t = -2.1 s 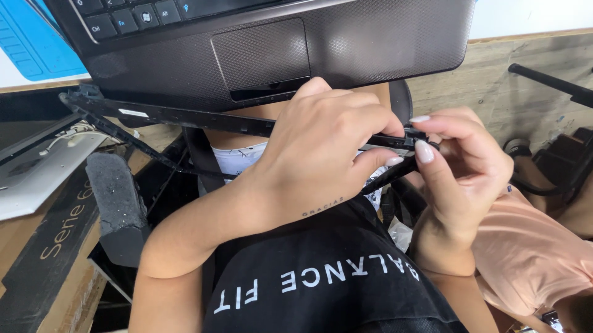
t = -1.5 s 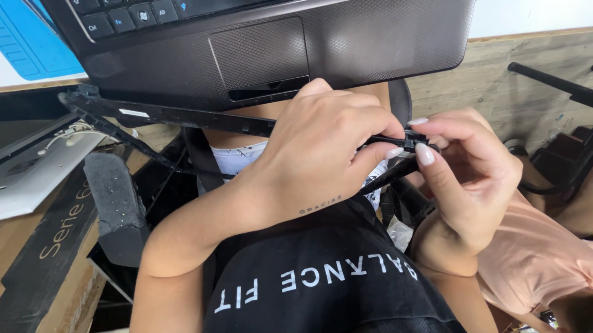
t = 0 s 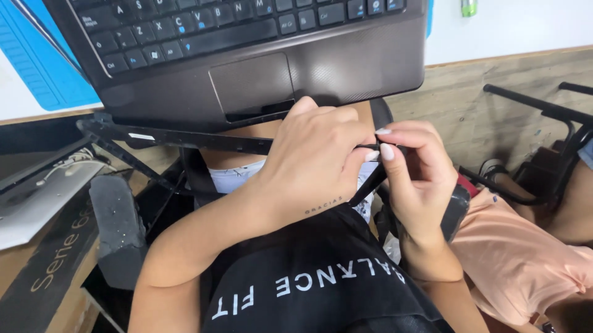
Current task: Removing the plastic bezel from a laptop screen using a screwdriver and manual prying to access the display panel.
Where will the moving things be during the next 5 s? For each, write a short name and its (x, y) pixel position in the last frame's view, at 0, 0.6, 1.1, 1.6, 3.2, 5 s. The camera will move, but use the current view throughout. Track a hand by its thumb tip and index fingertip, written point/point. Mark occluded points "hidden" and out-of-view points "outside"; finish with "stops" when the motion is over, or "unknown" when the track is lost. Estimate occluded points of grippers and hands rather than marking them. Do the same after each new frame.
green precision screwdriver: (469, 6) outside (505, 194) (435, 190) (432, 255) hidden
left hand: (364, 147)/(359, 161) (345, 141)/(346, 160) (350, 136)/(354, 149) (365, 145)/(362, 144) (359, 153)/(365, 158) (365, 162)/(359, 175)
right hand: (387, 144)/(383, 138) outside (535, 196)/(511, 185) (460, 212)/(442, 197) (409, 246)/(431, 291) unknown

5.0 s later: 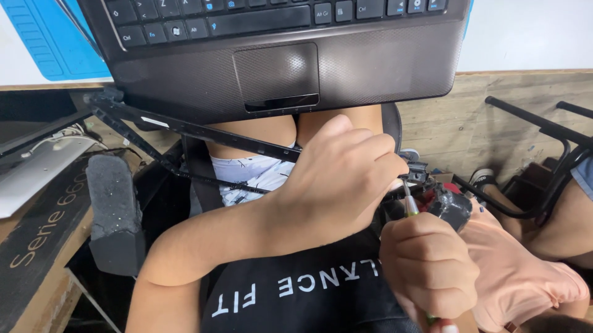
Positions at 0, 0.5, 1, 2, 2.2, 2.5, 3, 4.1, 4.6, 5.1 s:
black plastic screen bezel: (255, 146) (257, 146) (258, 149) (263, 170) (262, 172) (256, 175) (255, 169) (258, 171) (257, 167) (254, 161)
green precision screwdriver: hidden hidden hidden (472, 314) outside outside outside hidden hidden hidden
left hand: (389, 170)/(381, 184) (390, 177)/(385, 186) (394, 183)/(387, 189) (403, 204)/(386, 209) (398, 193)/(390, 198) (388, 188)/(390, 191) (386, 178)/(385, 184) (381, 174)/(388, 173) (379, 170)/(384, 181) (386, 175)/(389, 173)

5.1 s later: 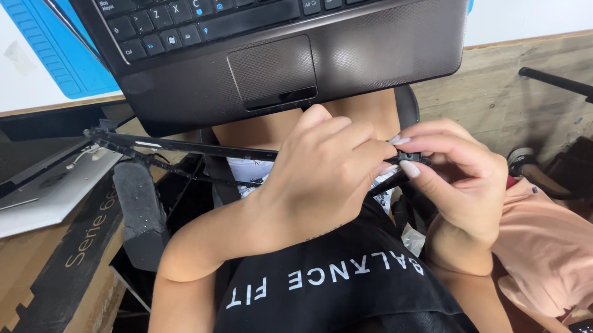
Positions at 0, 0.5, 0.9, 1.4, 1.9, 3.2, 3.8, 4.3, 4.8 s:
black plastic screen bezel: (252, 154) (254, 148) (255, 146) (254, 148) (255, 149) (261, 126) (268, 107) (264, 103) (288, 84)
left hand: (384, 157)/(386, 156) (384, 159)/(390, 153) (382, 156)/(392, 152) (389, 166)/(389, 164) (389, 159)/(378, 173) (393, 142)/(418, 156) (81, 155)/(77, 150) (114, 142)/(116, 135) (80, 140)/(84, 127)
right hand: (402, 162)/(401, 149) (403, 164)/(405, 151) (402, 163)/(406, 151) (413, 165)/(410, 149) (423, 165)/(421, 145) (418, 136)/(431, 112) (416, 124)/(426, 111) (420, 120)/(426, 108) (424, 97)/(428, 86)

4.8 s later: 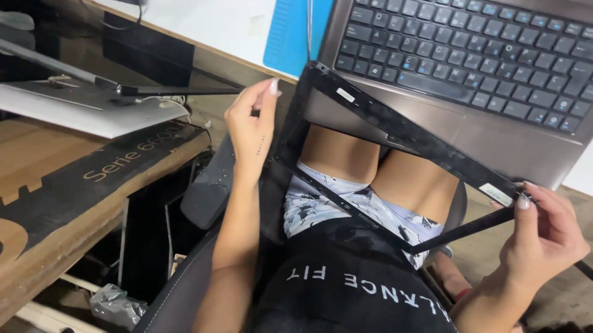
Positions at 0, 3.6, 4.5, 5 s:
black plastic screen bezel: (412, 134) (462, 199) (446, 174) (445, 175)
left hand: (272, 89)/(276, 83) (387, 172)/(391, 142) (331, 104)/(319, 88) (330, 104)/(318, 90)
right hand: (524, 195)/(531, 189) (569, 225)/(572, 213) outside/(585, 215) outside/(580, 218)

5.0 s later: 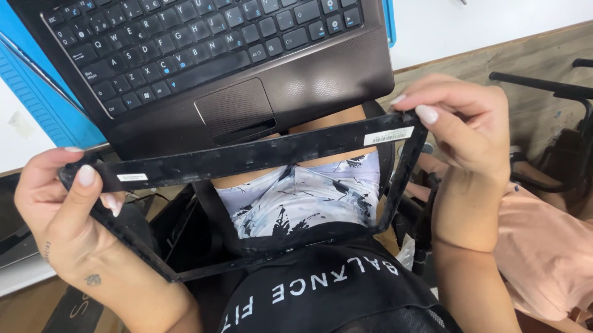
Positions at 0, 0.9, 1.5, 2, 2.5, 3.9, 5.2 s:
black plastic screen bezel: (252, 154) (258, 155) (255, 159) (244, 144) (235, 141) (312, 293) (247, 184)
left hand: (91, 170)/(80, 160) (100, 173)/(87, 162) (92, 180)/(82, 168) (84, 160)/(76, 142) (79, 164)/(74, 144) (54, 160)/(38, 147) (64, 201)/(55, 186)
right hand: (421, 109)/(405, 103) (409, 111)/(396, 99) (414, 110)/(400, 105) (404, 117)/(397, 103) (392, 104)/(383, 93) outside (423, 171)/(403, 131)

